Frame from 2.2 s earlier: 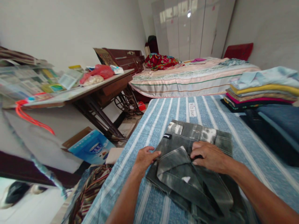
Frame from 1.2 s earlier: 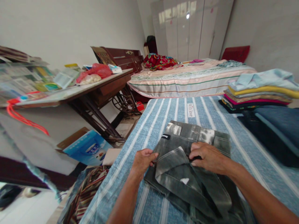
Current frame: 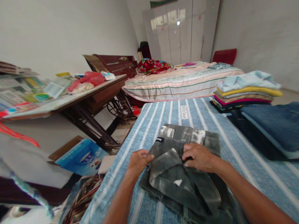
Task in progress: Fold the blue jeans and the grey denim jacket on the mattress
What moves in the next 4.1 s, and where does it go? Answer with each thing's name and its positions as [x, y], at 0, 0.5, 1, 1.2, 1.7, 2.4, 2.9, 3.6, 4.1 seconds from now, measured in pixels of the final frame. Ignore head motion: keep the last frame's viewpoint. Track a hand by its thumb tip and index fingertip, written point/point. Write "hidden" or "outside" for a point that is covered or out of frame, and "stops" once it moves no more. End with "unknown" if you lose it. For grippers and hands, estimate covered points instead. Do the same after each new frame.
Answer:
left hand: [154, 155]/[151, 156] [155, 155]/[154, 156] [157, 153]/[154, 153] [156, 153]/[153, 150] [158, 153]/[156, 151] [158, 156]/[156, 151] [158, 155]/[153, 148] [155, 157]/[151, 151] [146, 164]/[145, 157]
right hand: [186, 165]/[184, 164] [186, 165]/[184, 163] [186, 166]/[184, 163] [186, 165]/[183, 163] [186, 165]/[183, 163] [186, 165]/[183, 162] [186, 164]/[183, 162] [188, 162]/[185, 161] [199, 164]/[197, 166]

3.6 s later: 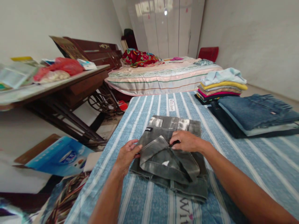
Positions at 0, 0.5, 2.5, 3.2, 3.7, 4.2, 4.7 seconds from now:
grey denim jacket: [171, 151] [170, 152] [171, 150] [174, 151] [176, 147] [160, 161] [162, 164]
left hand: [143, 146]/[139, 141] [135, 153]/[134, 148] [152, 184]/[149, 182] [160, 172]/[160, 168] [152, 157]/[152, 153] [144, 122]/[148, 119] [152, 129]/[155, 127]
right hand: [174, 148]/[171, 147] [182, 147]/[181, 149] [168, 121]/[173, 123] [170, 123]/[173, 125] [179, 119]/[182, 121] [187, 182]/[181, 179] unknown

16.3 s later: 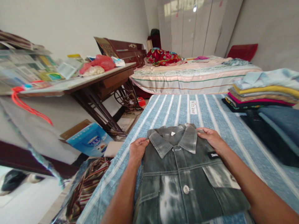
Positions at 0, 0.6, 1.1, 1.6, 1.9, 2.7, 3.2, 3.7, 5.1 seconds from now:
right hand: [196, 134]/[196, 131] [196, 133]/[196, 131] [196, 134]/[195, 131] [196, 134]/[195, 131] [196, 134]/[196, 130] [196, 133]/[195, 130] [195, 134]/[195, 131] [197, 135]/[195, 130] [178, 147]/[177, 151]

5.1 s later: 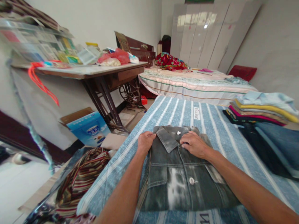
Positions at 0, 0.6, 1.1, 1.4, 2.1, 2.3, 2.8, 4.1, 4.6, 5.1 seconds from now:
left hand: [156, 135]/[155, 136] [167, 139]/[168, 134] [176, 147]/[177, 144] [176, 146]/[177, 144] [176, 146]/[179, 143] [176, 146]/[179, 142] [177, 147]/[180, 146] [178, 149]/[180, 149] stops

